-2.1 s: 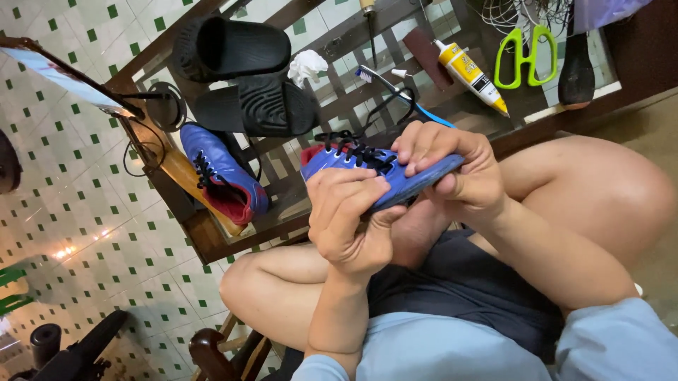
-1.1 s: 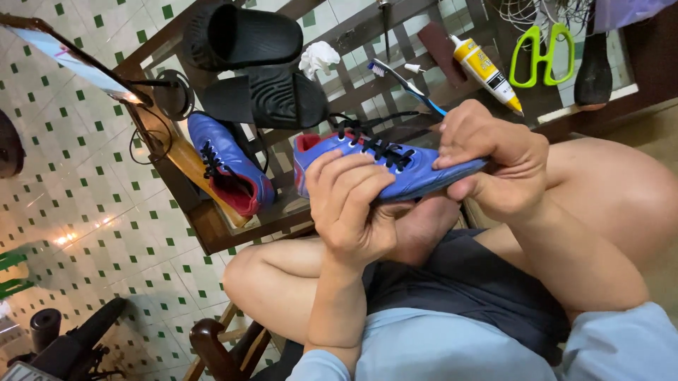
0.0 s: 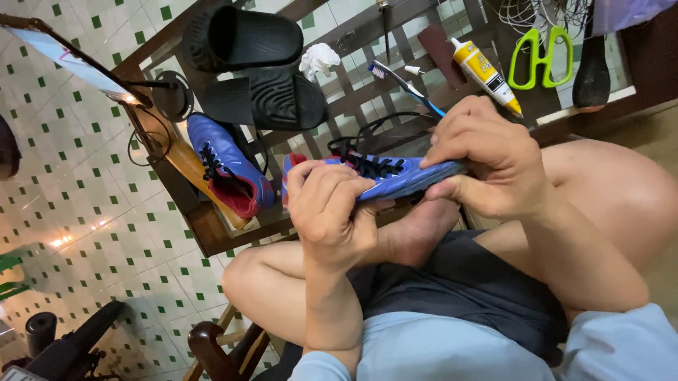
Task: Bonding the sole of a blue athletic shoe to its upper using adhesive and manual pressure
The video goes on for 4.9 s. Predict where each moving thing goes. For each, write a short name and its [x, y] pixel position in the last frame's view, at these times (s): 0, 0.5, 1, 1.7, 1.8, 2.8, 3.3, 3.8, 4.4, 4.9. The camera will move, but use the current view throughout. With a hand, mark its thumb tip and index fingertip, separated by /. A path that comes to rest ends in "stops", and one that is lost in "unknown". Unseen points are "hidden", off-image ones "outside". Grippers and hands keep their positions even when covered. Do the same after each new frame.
blue athletic shoe with red trim: [381, 180] [367, 161] [344, 178] [340, 188] [340, 186] [350, 179] [359, 181] [365, 181] [373, 181] [374, 185]
left hand: [378, 197]/[373, 188] [387, 201]/[330, 149] [315, 238]/[278, 147] [327, 225]/[308, 182] [326, 225]/[306, 190] [347, 223]/[320, 154] [372, 223]/[338, 146] [385, 224]/[327, 146] [389, 225]/[346, 160] [394, 223]/[369, 192]
right hand: [425, 193]/[426, 169] [434, 175]/[442, 161] [440, 172]/[439, 158] [406, 202]/[406, 173] [409, 201]/[410, 177] [410, 190]/[410, 171] [411, 193]/[412, 177] [408, 196]/[403, 159] [416, 192]/[412, 177] [430, 186]/[412, 174]

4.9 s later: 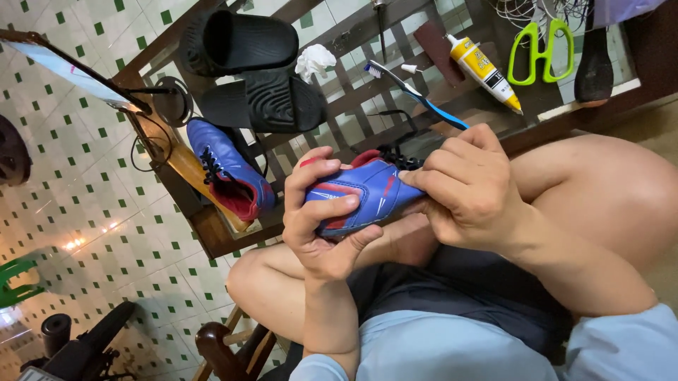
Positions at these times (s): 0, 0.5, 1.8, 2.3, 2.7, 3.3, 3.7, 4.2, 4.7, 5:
blue athletic shoe with red trim: [366, 193] [365, 189] [377, 177] [379, 160] [382, 153] [380, 135] [375, 145] [371, 149] [374, 144] [378, 119]
left hand: [385, 231]/[359, 201] [378, 228]/[350, 200] [328, 221]/[311, 192] [334, 203]/[312, 201] [331, 197]/[323, 191] [227, 199]/[251, 193] [289, 194]/[241, 151] [322, 188]/[312, 185] [261, 195]/[271, 198] [276, 141]/[274, 143]
right hand: [423, 191]/[403, 180] [404, 201]/[400, 169] [459, 179]/[450, 165] [465, 173]/[457, 154] [453, 183]/[454, 167] [459, 150]/[459, 143] [445, 159]/[454, 145] [453, 160]/[449, 154] [463, 162]/[454, 148] [464, 146]/[464, 132]

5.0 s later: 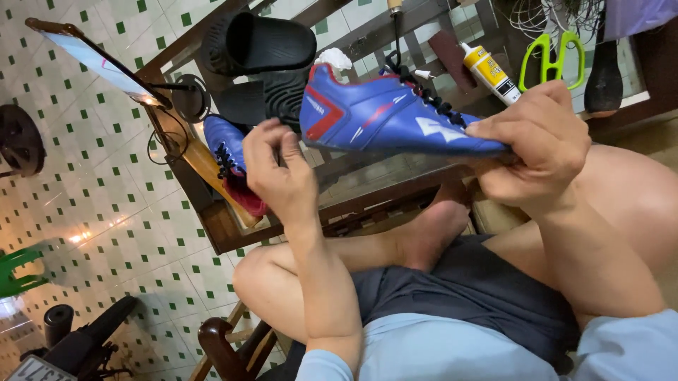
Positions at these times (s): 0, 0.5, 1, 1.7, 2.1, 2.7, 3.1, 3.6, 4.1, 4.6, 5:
blue athletic shoe with red trim: [392, 116] [364, 154] [362, 161] [385, 169] [394, 189] [398, 191] [386, 181] [381, 189] [385, 191] [394, 177] [390, 185]
left hand: [291, 135]/[290, 136] [343, 193]/[313, 115] [366, 170]/[352, 175] [383, 194]/[305, 136] [404, 207]/[389, 167] [408, 204]/[392, 179] [408, 221]/[327, 136] [409, 255]/[311, 174] [425, 233]/[346, 158] [446, 212]/[404, 184] [433, 221]/[396, 220]
right hand: [474, 146]/[475, 131] [424, 181]/[437, 162] [398, 189]/[405, 153] [406, 180]/[432, 184] [409, 201]/[438, 192] [414, 203]/[446, 194] [417, 190]/[436, 178] [424, 175]/[416, 170] [398, 184]/[402, 175] [400, 185]/[387, 155] [401, 190]/[387, 153]

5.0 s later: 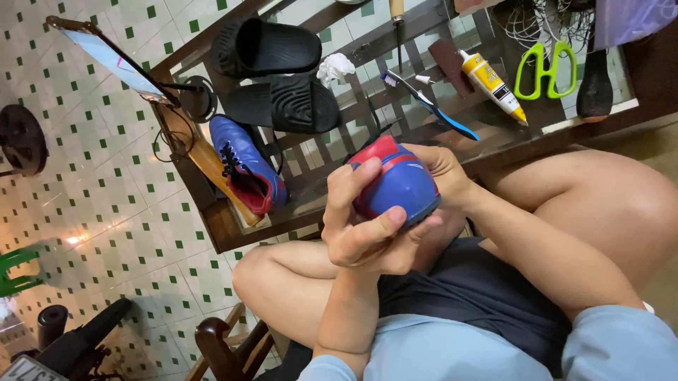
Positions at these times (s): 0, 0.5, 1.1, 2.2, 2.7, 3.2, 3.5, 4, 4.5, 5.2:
blue athletic shoe with red trim: [394, 184] [395, 194] [400, 186] [400, 189] [394, 188] [389, 188] [387, 185] [369, 181] [366, 150] [379, 145]
left hand: [438, 217]/[404, 213] [435, 238]/[407, 239] [424, 257]/[393, 207] [414, 246]/[389, 219] [411, 243]/[386, 213] [409, 224]/[382, 209] [409, 227]/[379, 210] [391, 221]/[359, 194] [384, 189]/[353, 159] [389, 180]/[366, 154]
right hand: [403, 190]/[391, 154] [394, 185]/[398, 182] [436, 166]/[422, 158] [439, 180]/[434, 171] [439, 184]/[434, 171] [436, 190]/[430, 176] [424, 187]/[430, 178] [421, 182]/[420, 168] [428, 149]/[414, 136] [427, 151]/[417, 135]

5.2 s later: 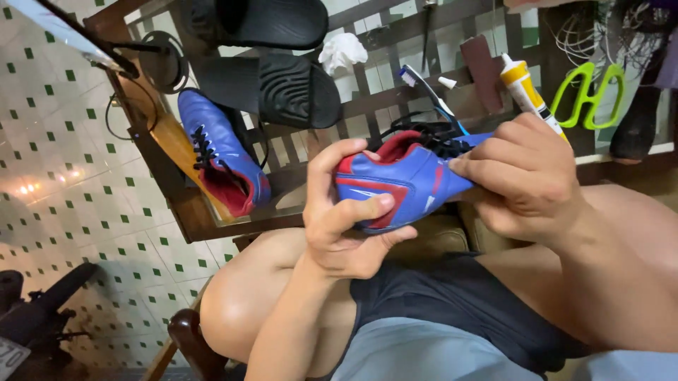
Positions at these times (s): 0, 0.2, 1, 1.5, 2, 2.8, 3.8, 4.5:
blue athletic shoe with red trim: [405, 180] [402, 187] [401, 200] [392, 209] [388, 218] [390, 231] [380, 225] [413, 235]
left hand: [416, 228]/[390, 203] [412, 228]/[389, 188] [417, 233]/[397, 208] [415, 270]/[371, 223] [423, 292]/[389, 234] [440, 297]/[394, 210] [400, 262]/[363, 204] [403, 231]/[368, 196]
right hand: [463, 186]/[454, 168] [444, 201]/[450, 178] [441, 210]/[443, 196] [424, 195]/[431, 192] [427, 210]/[423, 203] [405, 223]/[411, 218] [420, 233]/[394, 198] [429, 205]/[393, 182]

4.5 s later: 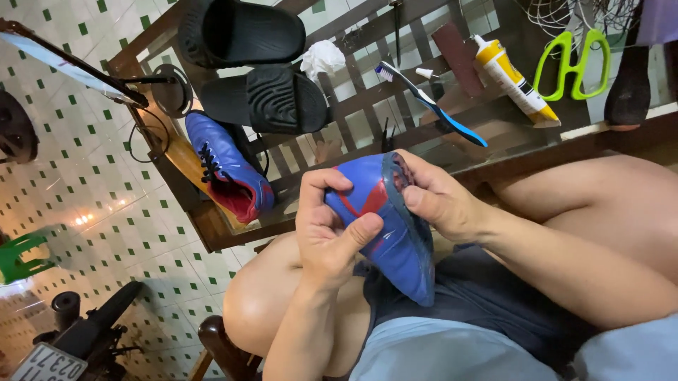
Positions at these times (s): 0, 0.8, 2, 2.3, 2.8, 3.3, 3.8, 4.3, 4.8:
blue athletic shoe with red trim: [390, 222] [386, 216] [392, 225] [395, 205] [402, 217] [399, 223] [410, 226] [400, 227] [411, 225]
left hand: [376, 218]/[344, 186] [373, 206]/[346, 184] [352, 200]/[326, 149] [373, 202]/[322, 152] [387, 221]/[369, 174] [382, 223]/[366, 170] [373, 203]/[375, 183] [379, 210]/[374, 170] [371, 201]/[376, 177]
right hand: [404, 193]/[372, 173] [403, 202]/[397, 184] [411, 224]/[378, 160] [403, 189]/[390, 113] [408, 181]/[384, 125] [400, 200]/[384, 120] [402, 176]/[374, 128] [397, 188]/[371, 141] [406, 178]/[378, 152]

